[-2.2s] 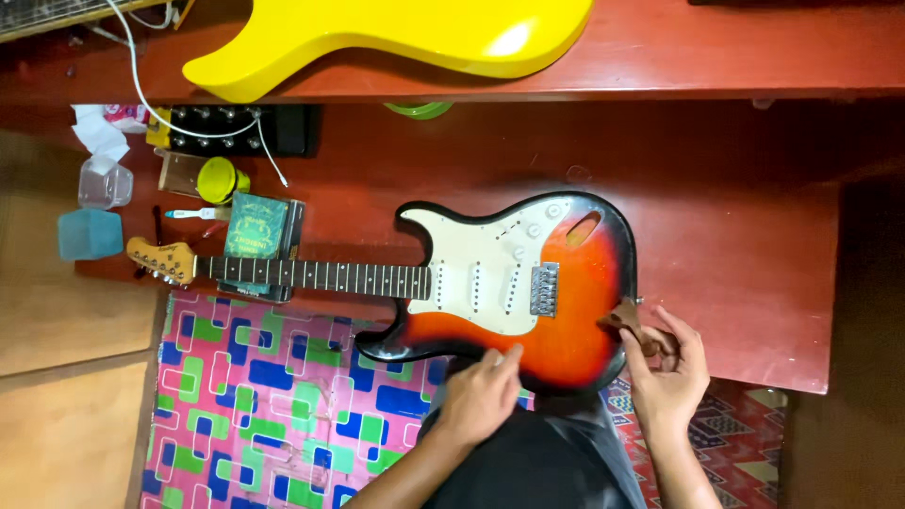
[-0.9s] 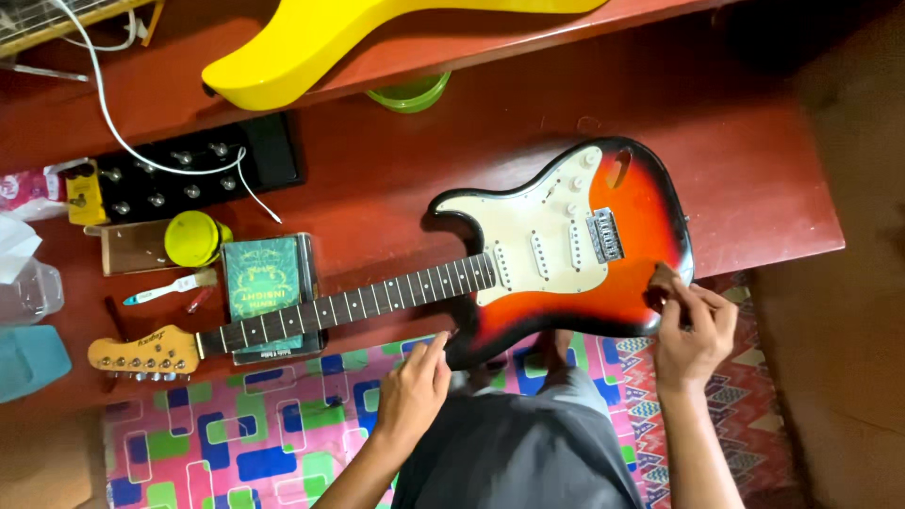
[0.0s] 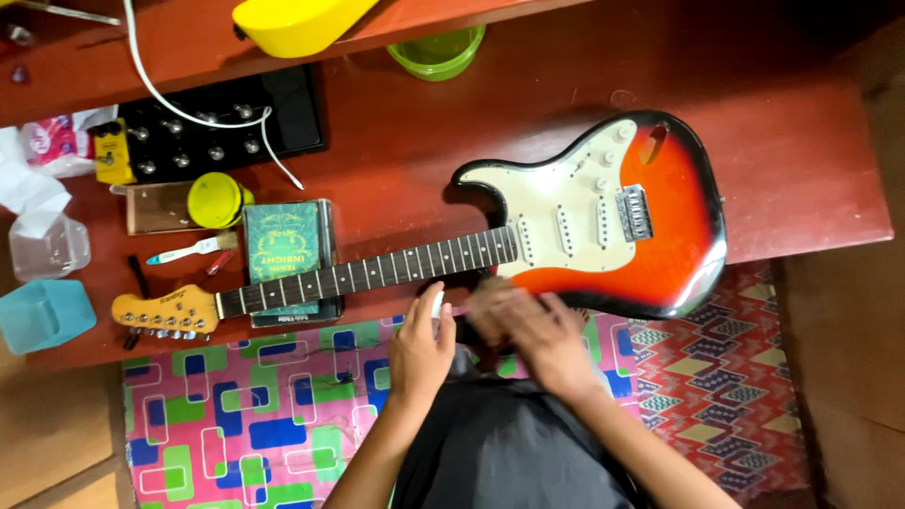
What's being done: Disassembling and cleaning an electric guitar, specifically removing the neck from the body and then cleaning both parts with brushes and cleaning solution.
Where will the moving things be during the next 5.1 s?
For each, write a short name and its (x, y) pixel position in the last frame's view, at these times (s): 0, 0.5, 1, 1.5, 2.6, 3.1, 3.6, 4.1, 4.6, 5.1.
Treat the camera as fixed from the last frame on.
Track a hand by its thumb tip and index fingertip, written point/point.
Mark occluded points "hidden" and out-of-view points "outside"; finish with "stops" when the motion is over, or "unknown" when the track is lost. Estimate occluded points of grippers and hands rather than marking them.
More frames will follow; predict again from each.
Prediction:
brown cleaning cloth: (491, 304) (663, 265) (656, 149) (695, 187) (669, 171) (674, 168) (684, 172) (675, 163) (687, 264) (589, 290)
small clear spray bottle with white nozzle: (437, 307) (493, 292) (603, 220) hidden (607, 234) (677, 201) (640, 222) (601, 245) (561, 268) (428, 311)
left hand: (448, 307)/(444, 284) (504, 293)/(500, 268) (608, 232)/(605, 195) (661, 144)/(662, 123) (614, 240)/(611, 207) (695, 204)/(677, 175) (664, 179)/(676, 150) (677, 191)/(681, 150) (583, 256)/(557, 240) (445, 303)/(430, 284)
right hand: (518, 336)/(501, 309) (664, 297)/(671, 255) (668, 161)/(663, 153) (714, 198)/(704, 174) (689, 190)/(692, 196) (689, 202)/(687, 176) (703, 169)/(706, 162) (689, 207)/(671, 168) (691, 301)/(685, 252) (556, 324)/(553, 283)

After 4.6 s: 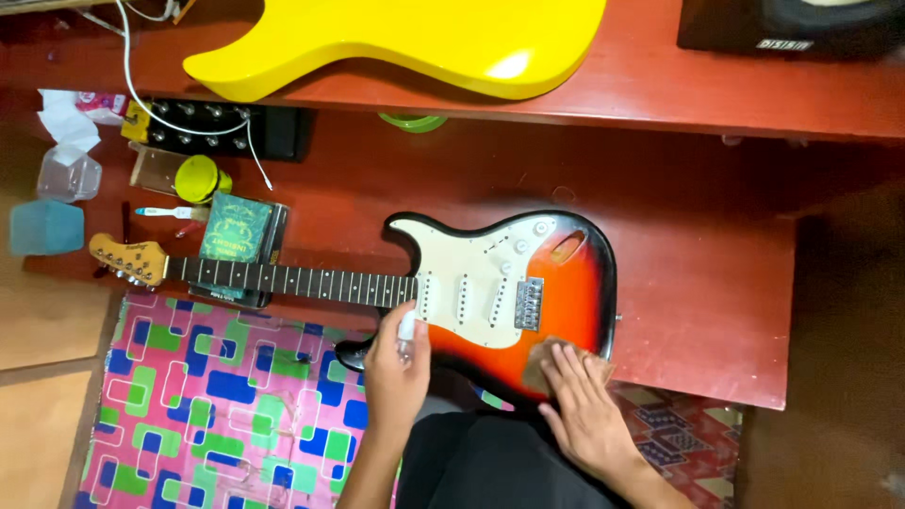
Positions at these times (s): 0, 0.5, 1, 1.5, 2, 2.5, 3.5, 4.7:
brown cleaning cloth: (552, 366) (458, 359) (501, 371) (567, 299) (571, 300) (510, 275) (512, 239) (489, 314)
small clear spray bottle with white nozzle: (406, 332) (285, 331) (286, 332) (335, 326) (405, 307) (409, 319) (390, 320) (367, 334)
left hand: (426, 329)/(418, 307) (300, 329)/(300, 308) (301, 334)/(305, 310) (342, 334)/(352, 311) (415, 314)/(418, 289) (422, 319)/(421, 294) (399, 321)/(401, 297) (379, 334)/(381, 312)
right hand: (544, 401)/(551, 354) (422, 378)/(429, 341) (468, 374)/(496, 352) (548, 320)/(567, 288) (584, 326)/(586, 296) (519, 282)/(518, 268) (516, 238)/(524, 238) (469, 337)/(463, 309)

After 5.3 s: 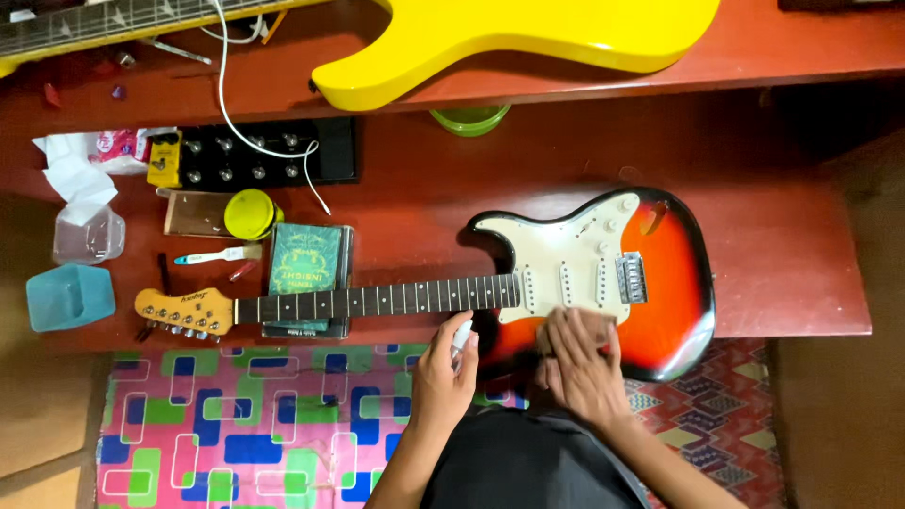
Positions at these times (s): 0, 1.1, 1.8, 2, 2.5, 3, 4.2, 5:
brown cleaning cloth: (574, 329) (560, 306) (587, 307) (582, 269) (588, 324) (595, 326) (635, 338) (639, 299)
small clear spray bottle with white nozzle: (460, 342) (418, 354) (459, 345) (462, 342) (506, 344) (507, 350) hidden (583, 308)
left hand: (474, 341)/(473, 318) (431, 352)/(433, 329) (473, 346)/(477, 320) (477, 346)/(479, 321) (519, 348)/(521, 323) (518, 352)/(523, 328) (618, 322)/(630, 300) (585, 318)/(588, 288)
right hand: (549, 361)/(551, 319) (514, 325)/(526, 280) (539, 318)/(559, 277) (540, 285)/(555, 245) (553, 342)/(565, 298) (561, 348)/(593, 304) (616, 351)/(613, 325) (637, 319)/(634, 286)

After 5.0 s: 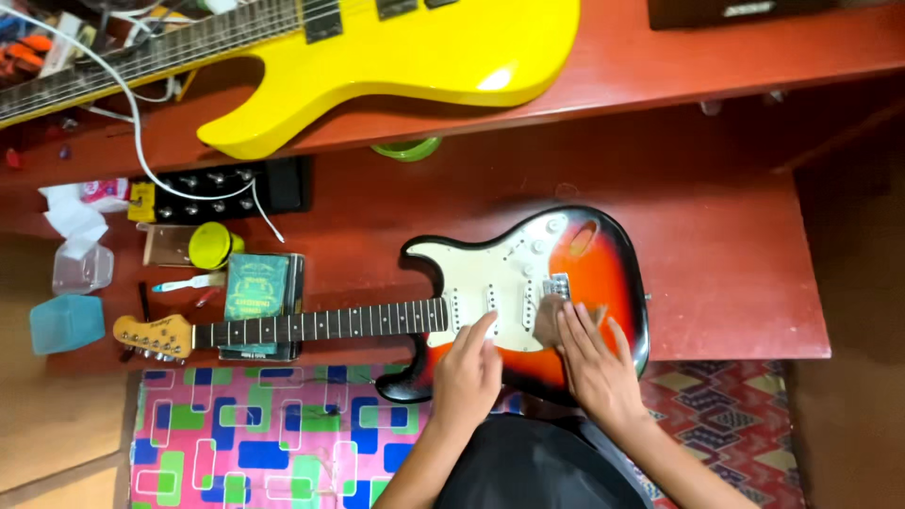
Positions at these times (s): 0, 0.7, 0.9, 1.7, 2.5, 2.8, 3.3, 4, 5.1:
brown cleaning cloth: (563, 321) (504, 294) (440, 267) (422, 364) (595, 306) (548, 361) (502, 374) (431, 320) (429, 292)
small clear spray bottle with white nozzle: (489, 334) (407, 319) (383, 344) (347, 335) (423, 330) (413, 330) (397, 330) (374, 330) (356, 332)
left hand: (490, 343)/(496, 312) (409, 326)/(409, 296) (385, 350)/(387, 320) (348, 341)/(362, 314) (429, 341)/(428, 307) (444, 332)/(440, 306) (429, 326)/(428, 304) (372, 341)/(379, 315) (356, 341)/(364, 314)
right hand: (561, 341)/(557, 307) (489, 313)/(497, 274) (430, 284)/(429, 272) (418, 402)/(421, 363) (585, 331)/(589, 295) (557, 382)/(549, 346) (513, 391)/(496, 355) (440, 339)/(430, 319) (433, 325)/(425, 298)

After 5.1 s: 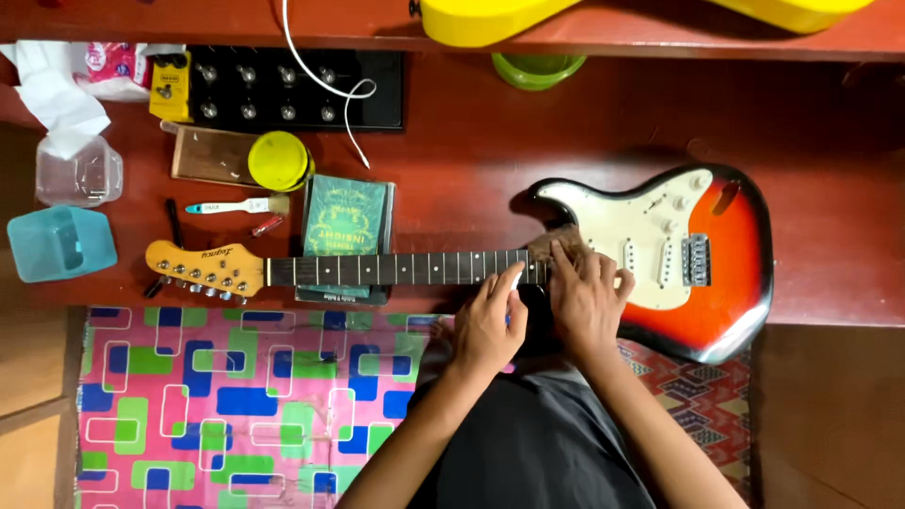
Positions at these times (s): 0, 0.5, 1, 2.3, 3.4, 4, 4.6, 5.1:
brown cleaning cloth: (556, 246) (546, 281) (637, 305) (555, 231) (514, 256) (487, 266) (493, 314) (493, 314)
small clear spray bottle with white nozzle: (513, 286) (494, 279) hidden hidden (443, 305) (452, 286) (462, 274) (440, 282)
left hand: (512, 295)/(524, 265) (496, 290)/(507, 257) (536, 287)/(544, 257) (499, 286)/(500, 263) (443, 313)/(452, 278) (453, 301)/(456, 261) (462, 287)/(464, 260) (445, 290)/(444, 269)
right hand: (556, 282)/(553, 252) (543, 306)/(542, 277) (643, 317)/(635, 302) (566, 245)/(552, 234) (504, 285)/(502, 259) (483, 287)/(481, 264) (563, 311)/(551, 293) (502, 248)/(490, 237)

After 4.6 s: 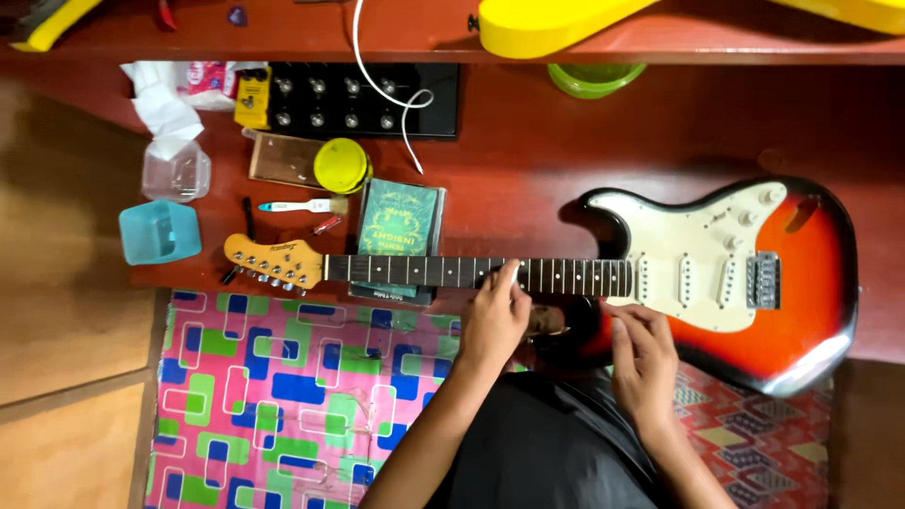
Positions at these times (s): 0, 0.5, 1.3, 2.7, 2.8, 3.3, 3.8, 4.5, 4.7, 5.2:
brown cleaning cloth: (544, 321) (544, 321) (520, 313) (598, 341) (590, 327) (556, 288) (552, 277) (538, 270) (534, 272) (503, 288)
small clear spray bottle with white nozzle: (515, 279) (492, 286) (484, 285) (533, 317) (535, 319) (517, 330) (469, 341) (463, 307) (475, 294) (448, 299)
left hand: (514, 291)/(517, 265) (497, 294)/(497, 273) (485, 293)/(492, 271) (568, 335)/(552, 286) (585, 334)/(547, 281) (549, 331)/(516, 301) (495, 336)/(470, 316) (464, 316)/(469, 285) (474, 310)/(479, 274) (449, 309)/(453, 273)
right hand: (619, 322)/(606, 304) (558, 255)/(546, 243) (531, 325)/(524, 320) (607, 325)/(619, 310) (600, 315)/(612, 306) (558, 268)/(566, 247) (538, 308)/(533, 276) (514, 303)/(507, 266) (514, 318)/(503, 273) (496, 318)/(478, 274)

